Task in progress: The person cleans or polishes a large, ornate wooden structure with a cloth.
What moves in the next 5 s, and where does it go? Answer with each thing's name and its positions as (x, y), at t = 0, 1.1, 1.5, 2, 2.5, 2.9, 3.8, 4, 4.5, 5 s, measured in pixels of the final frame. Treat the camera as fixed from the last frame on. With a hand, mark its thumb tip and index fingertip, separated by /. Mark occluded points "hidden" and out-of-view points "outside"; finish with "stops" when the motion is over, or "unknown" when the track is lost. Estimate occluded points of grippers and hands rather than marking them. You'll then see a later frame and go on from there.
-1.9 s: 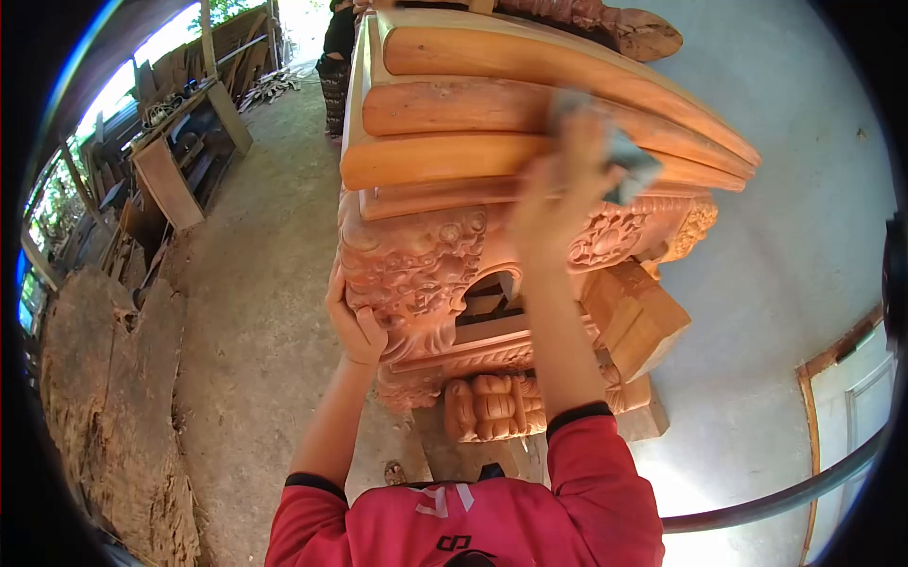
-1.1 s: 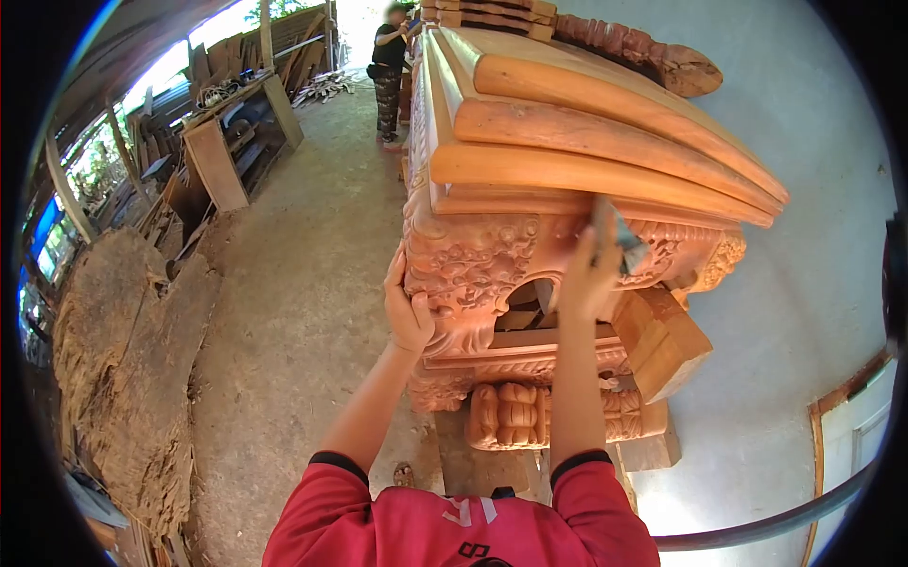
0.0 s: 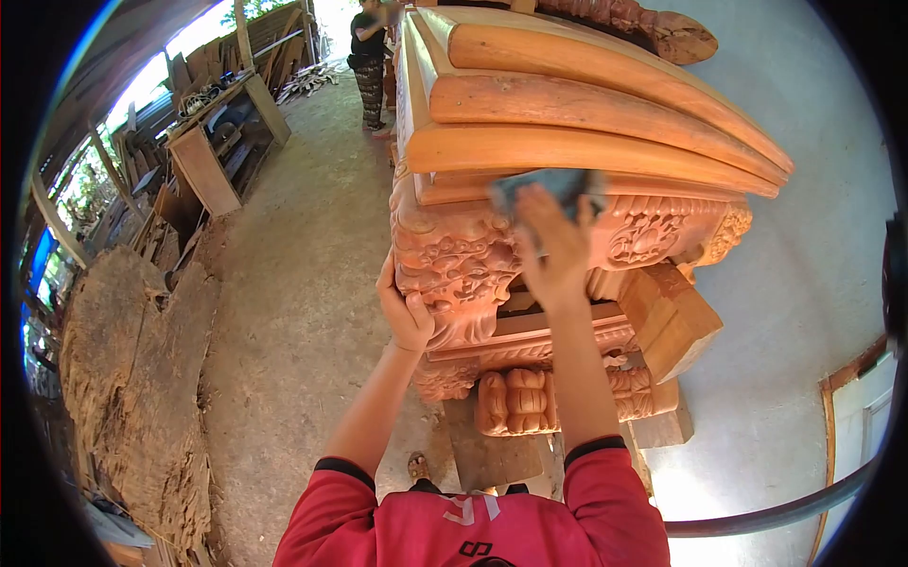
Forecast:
blue-gray sanding cloth: (546, 194) (560, 251) (564, 245) (525, 296) (479, 385) (461, 392) (406, 302) (404, 331) (403, 331) (409, 322)
left hand: (414, 295)/(392, 257) (415, 294)/(391, 256) (413, 295)/(390, 257) (413, 295)/(390, 257) (437, 352)/(406, 318) (455, 398)/(457, 389) (412, 311)/(413, 310) (413, 339)/(412, 319) (420, 339)/(413, 314) (423, 338)/(416, 307)
right hand: (531, 225)/(528, 200) (510, 279)/(526, 243) (506, 270)/(526, 231) (492, 332)/(504, 301) (485, 392)/(490, 384) (512, 396)/(513, 384) (498, 408)/(512, 388) stops

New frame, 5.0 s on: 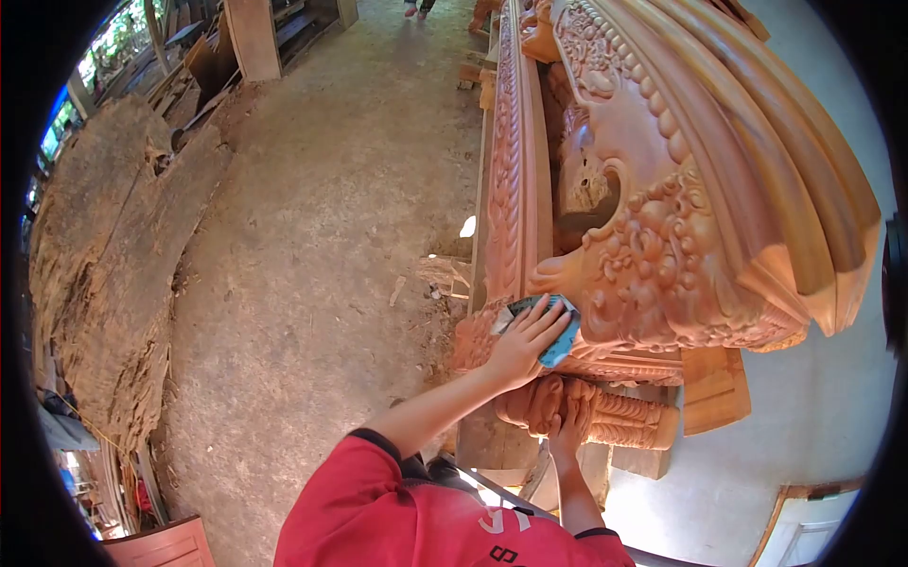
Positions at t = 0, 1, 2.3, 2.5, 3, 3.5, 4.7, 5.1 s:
blue-gray sanding cloth: (542, 326) (570, 243) (519, 352) (520, 382) (601, 414) (622, 355) (761, 392) (733, 348)
left hand: (551, 349)/(561, 314) (561, 260)/(572, 238) (522, 371)/(523, 349) (524, 402)/(515, 396) (594, 426)/(588, 407) (575, 359)/(563, 320) (571, 358)/(561, 325) (563, 355)/(556, 323)
right hand: (556, 415)/(572, 398) (556, 414)/(572, 398) (556, 415)/(572, 398) (557, 416)/(575, 399) (604, 423)/(603, 413) (611, 363)/(613, 348) (763, 394)/(755, 384) (712, 345)/(743, 320)

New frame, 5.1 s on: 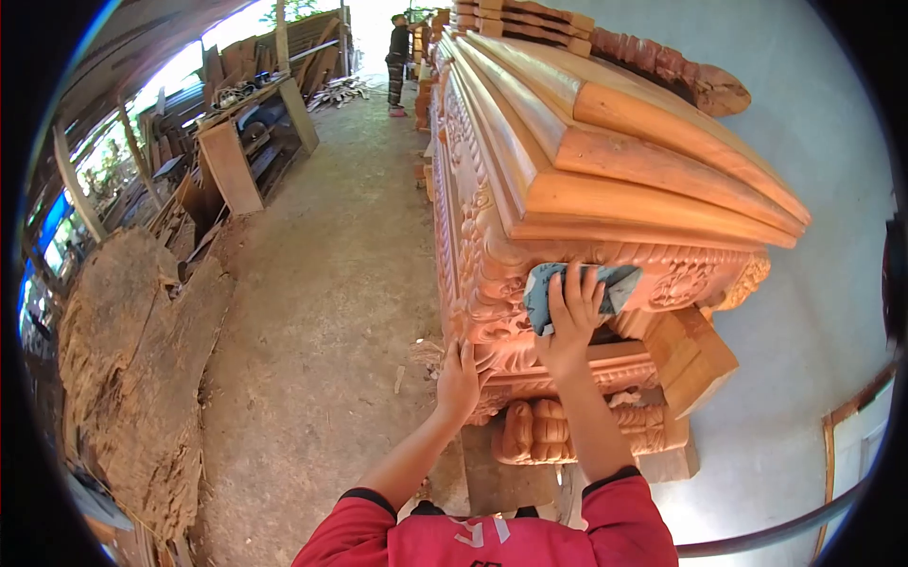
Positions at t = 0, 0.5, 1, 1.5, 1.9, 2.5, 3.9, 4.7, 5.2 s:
blue-gray sanding cloth: (579, 293) (651, 281) (612, 248) (561, 259) (635, 272) (616, 295) (689, 252) (608, 418) (598, 428)
left hand: (490, 369)/(467, 341) (488, 370)/(468, 341) (485, 370)/(470, 340) (483, 370)/(469, 341) (484, 370)/(469, 343) (490, 370)/(471, 342) (492, 370)/(471, 341) (491, 383)/(462, 360) (511, 405)/(486, 403)
right hand: (560, 300)/(566, 265) (594, 277)/(609, 233) (594, 262)/(597, 235) (549, 287)/(547, 256) (593, 293)/(611, 261) (589, 312)/(607, 281) (667, 272)/(677, 247) (599, 433)/(609, 417) (577, 440)/(581, 424)

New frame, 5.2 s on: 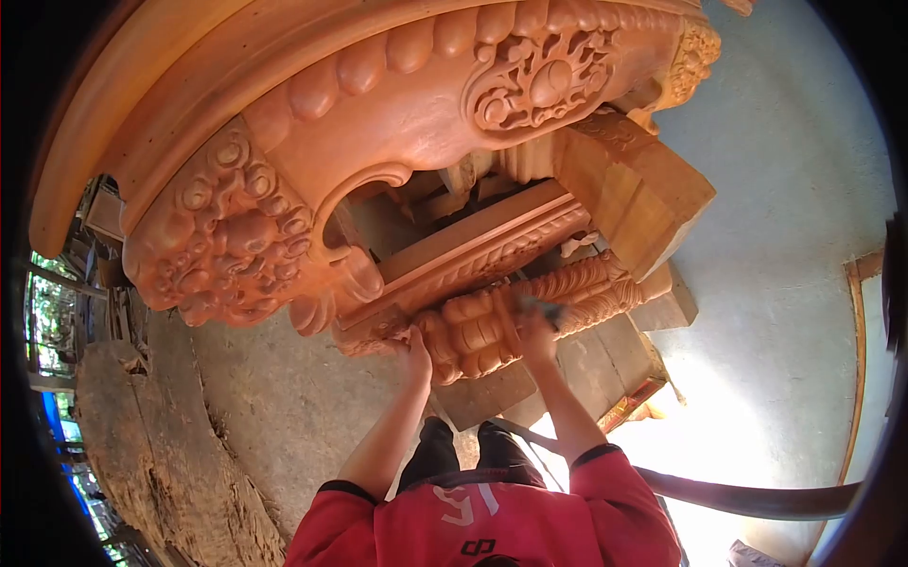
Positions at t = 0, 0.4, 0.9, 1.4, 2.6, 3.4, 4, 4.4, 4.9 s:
blue-gray sanding cloth: (539, 310) (575, 298) (608, 283) hidden (587, 312) (660, 253) (673, 248) (637, 251) (556, 259)
left hand: (411, 325)/(391, 328) (433, 325)/(406, 327) (439, 323)/(416, 323) stops
right hand: (516, 335)/(515, 310) (561, 321)/(561, 300) (581, 297)/(590, 276) (603, 276)/(603, 263) (603, 326)/(599, 302) (642, 275)/(650, 262) (648, 263)/(657, 256) (597, 285)/(599, 270) (556, 280)/(549, 248)

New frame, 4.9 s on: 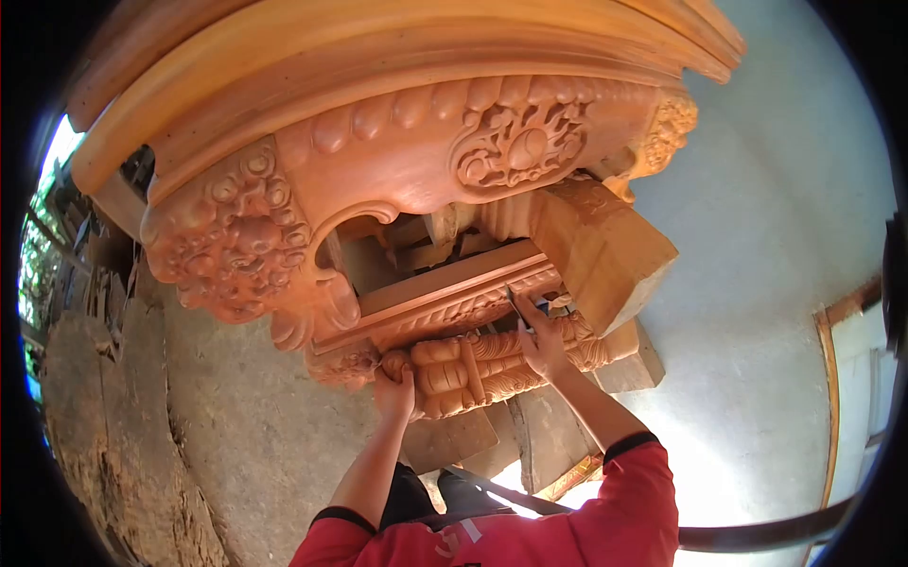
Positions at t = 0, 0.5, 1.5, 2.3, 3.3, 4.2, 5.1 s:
blue-gray sanding cloth: (522, 310) (508, 318) (281, 410) (166, 195) (191, 107) (207, 106) (243, 78)
left hand: (407, 366)/(384, 364) (409, 370)/(377, 363) (284, 425)/(287, 417) (167, 211)/(166, 170) (202, 131)/(195, 96) (216, 125)/(213, 96) (243, 89)/(244, 64)
right hand: (521, 330)/(517, 299) (532, 340)/(545, 307) (293, 394)/(296, 371) (164, 275)/(225, 223) (171, 275)/(230, 228) (212, 276)/(280, 238) (157, 268)/(207, 285)

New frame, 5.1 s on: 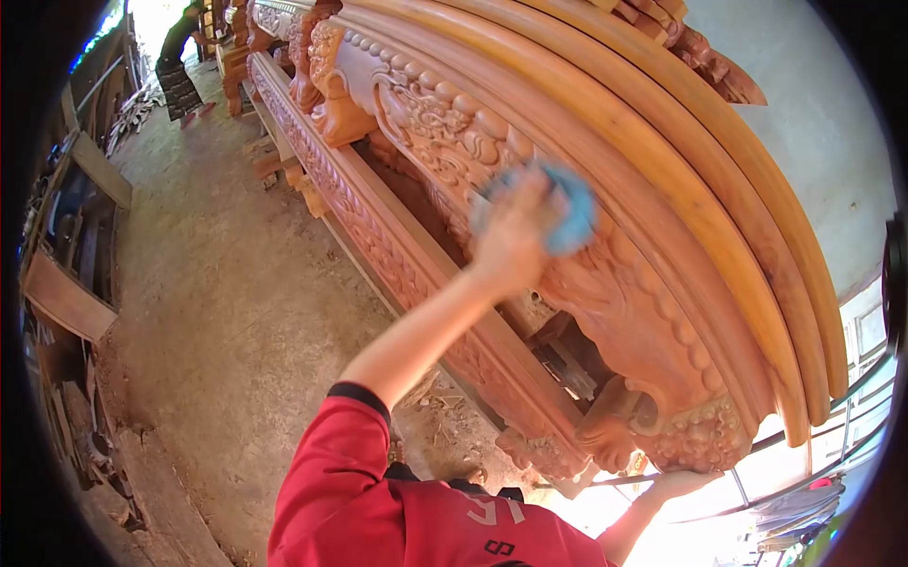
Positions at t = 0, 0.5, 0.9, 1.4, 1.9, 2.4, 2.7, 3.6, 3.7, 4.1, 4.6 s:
blue-gray sanding cloth: (539, 210) (540, 213) (402, 121) (505, 164) (543, 155) (654, 401) (679, 502) (786, 395) (787, 377) (776, 409) (767, 400)
left hand: (541, 231)/(556, 192) (535, 230)/(559, 203) (433, 143)/(427, 113) (503, 188)/(523, 158) (548, 193)/(571, 157) (627, 419)/(666, 408) (663, 524)/(673, 512) (721, 429)/(743, 383) stops

